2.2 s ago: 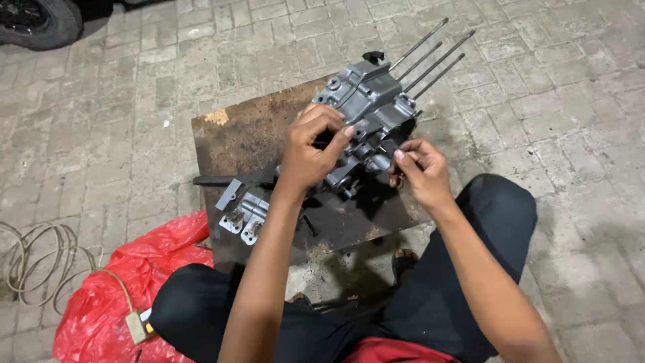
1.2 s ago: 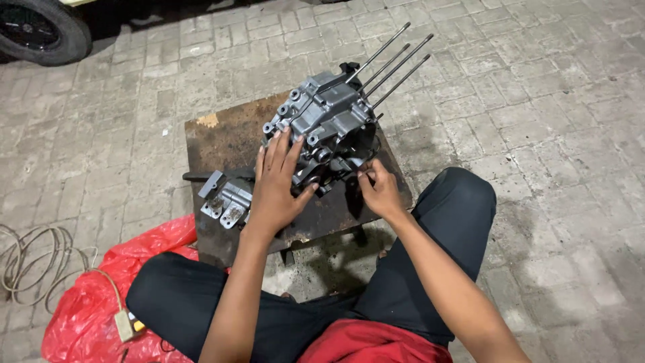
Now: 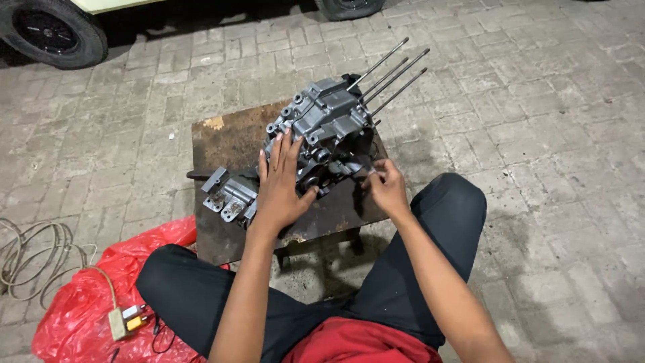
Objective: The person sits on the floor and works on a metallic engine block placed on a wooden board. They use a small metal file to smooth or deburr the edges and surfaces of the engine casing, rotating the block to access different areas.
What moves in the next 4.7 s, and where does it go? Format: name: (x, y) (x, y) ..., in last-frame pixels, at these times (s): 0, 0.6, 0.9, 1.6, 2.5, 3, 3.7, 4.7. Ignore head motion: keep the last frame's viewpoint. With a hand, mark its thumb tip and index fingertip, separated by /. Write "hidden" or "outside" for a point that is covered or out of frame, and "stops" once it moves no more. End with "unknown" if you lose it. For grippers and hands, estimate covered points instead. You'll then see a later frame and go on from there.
small flat metal file blade: (371, 171) (361, 167) (382, 161) (382, 146) (367, 166) (362, 172) (362, 174) (346, 169)
left hand: (314, 190)/(300, 138) (317, 187)/(301, 137) (317, 188)/(301, 136) (319, 191)/(299, 138) (320, 194)/(303, 140) (337, 159)/(306, 115) (346, 152)/(310, 97) (327, 149)/(307, 112)
right hand: (372, 172)/(371, 165) (366, 172)/(364, 166) (381, 165)/(385, 157) (388, 151)/(384, 147) (368, 170)/(368, 173) (361, 180)/(362, 181) (360, 180)/(362, 181) (346, 171)/(347, 176)

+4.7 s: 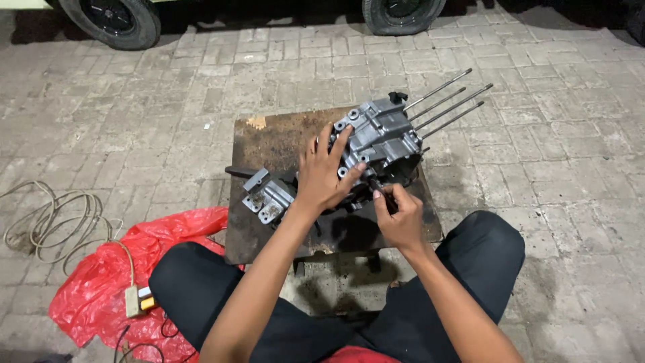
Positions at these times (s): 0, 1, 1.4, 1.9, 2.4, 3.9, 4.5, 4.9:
silver engine block with long studs: (368, 149) (380, 126) (381, 133) stops
small flat metal file blade: (379, 190) (399, 179) (402, 119) (406, 137) (393, 146) (383, 142) stops
left hand: (364, 167)/(349, 127) (363, 180)/(351, 119) (357, 186)/(355, 123) (365, 186)/(360, 128) (358, 184)/(361, 128) (357, 188)/(361, 125) stops
right hand: (379, 191)/(379, 197) (399, 182)/(404, 183) (396, 126)/(396, 115) (401, 144)/(400, 139) (401, 154)/(397, 146) (389, 154)/(382, 139) stops

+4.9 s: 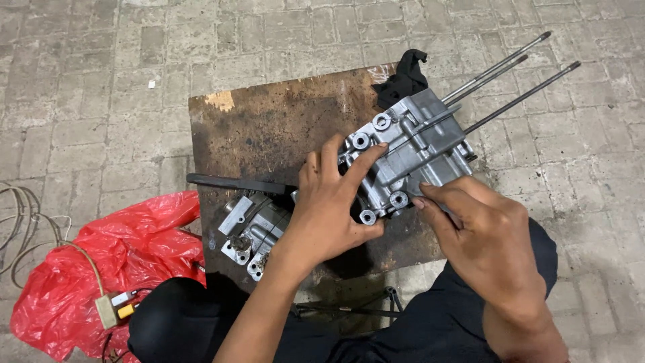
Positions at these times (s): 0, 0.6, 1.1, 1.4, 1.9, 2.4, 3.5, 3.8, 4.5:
small flat metal file blade: (420, 191) (420, 191) (416, 189) (415, 189) (419, 193) (421, 180) (426, 184) (431, 172) (448, 148)
left hand: (373, 230)/(380, 146) (375, 232)/(381, 146) (374, 232)/(382, 146) (373, 231)/(380, 146) (375, 232)/(384, 147) (389, 224)/(389, 141) (398, 234)/(389, 144) (396, 227)/(385, 136) (417, 210)/(376, 142)
right hand: (421, 204)/(422, 190) (419, 204)/(421, 190) (420, 203)/(421, 187) (424, 209)/(417, 188) (423, 209)/(421, 191) (429, 194)/(425, 178) (431, 199)/(428, 183) (430, 181)/(430, 169) (453, 153)/(448, 148)

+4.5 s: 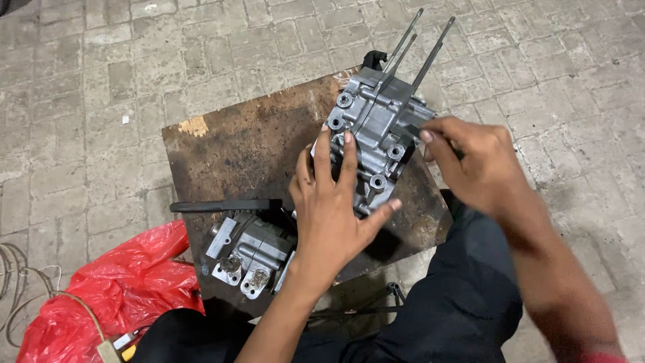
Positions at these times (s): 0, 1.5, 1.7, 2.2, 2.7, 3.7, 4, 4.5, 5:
silver engine block with long studs: (375, 138) (376, 138) (376, 138) (375, 138) (373, 138) (376, 141) (378, 144) (380, 145) (386, 150)
small flat metal file blade: (419, 133) (422, 142) (424, 142) (421, 141) (418, 137) (412, 160) (428, 169) (425, 185) (406, 216)
left hand: (399, 197)/(351, 138) (388, 219)/(352, 135) (387, 220)/(351, 137) (387, 219)/(351, 136) (383, 220)/(352, 136) (393, 217)/(348, 145) (391, 221)/(349, 144) (390, 223)/(350, 146) (377, 220)/(354, 154)
right hand: (424, 137)/(418, 133) (416, 148)/(407, 142) (414, 150)/(406, 145) (415, 149)/(407, 139) (424, 146)/(412, 135) (419, 162)/(423, 175) (427, 178)/(428, 177) (426, 197)/(434, 181) (407, 225)/(406, 215)

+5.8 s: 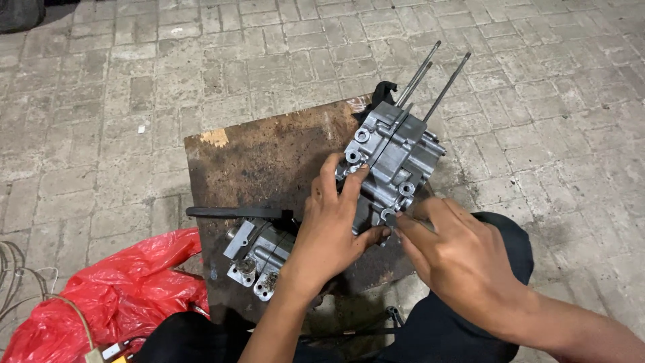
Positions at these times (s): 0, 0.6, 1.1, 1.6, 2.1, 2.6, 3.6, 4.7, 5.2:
silver engine block with long studs: (391, 167) (390, 166) (391, 169) (388, 171) (389, 174) (384, 179) stops
small flat metal file blade: (396, 222) (397, 224) (395, 228) (400, 235) (400, 252) (415, 206) (402, 215) stops
left hand: (381, 230)/(362, 168) (374, 231)/(362, 167) (369, 233)/(368, 172) (384, 233)/(387, 196) (392, 254)/(379, 254) (388, 271)/(392, 212) (359, 258)/(396, 195) stops
right hand: (411, 242)/(403, 220) (401, 240)/(404, 225) (398, 245)/(405, 228) (403, 248)/(409, 233) (407, 257)/(404, 252) (430, 230)/(423, 204) (413, 229)/(415, 230) (416, 233)/(413, 223) (415, 230)/(410, 220)

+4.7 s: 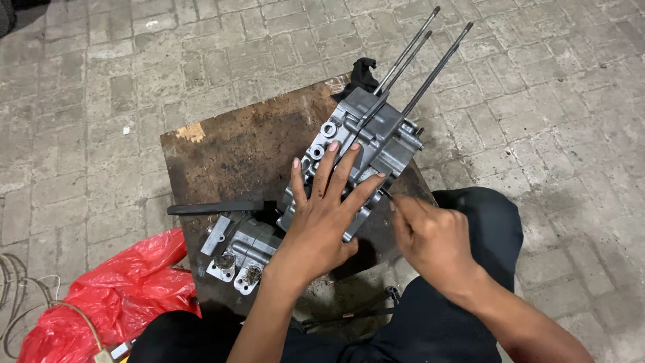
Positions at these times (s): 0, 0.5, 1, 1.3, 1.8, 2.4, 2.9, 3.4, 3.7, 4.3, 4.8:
small flat metal file blade: (388, 195) (388, 195) (386, 195) (386, 191) (384, 195) (382, 198) (379, 198) (378, 201) (373, 203) (377, 201) (382, 201)
left hand: (344, 244)/(378, 176) (345, 241)/(381, 175) (347, 239)/(378, 177) (337, 234)/(375, 175) (338, 227)/(374, 164) (341, 227)/(370, 174) (339, 227)/(372, 176) (337, 226)/(370, 179) (338, 224)/(368, 184) stops
right hand: (403, 213)/(399, 203) (402, 210)/(396, 200) (404, 212)/(396, 201) (397, 203)/(395, 196) (393, 211)/(390, 201) (390, 216)/(386, 207) (389, 211)/(387, 202) (389, 213)/(394, 219) (385, 220)/(388, 223) (383, 219)/(382, 220) (381, 216)/(373, 224)

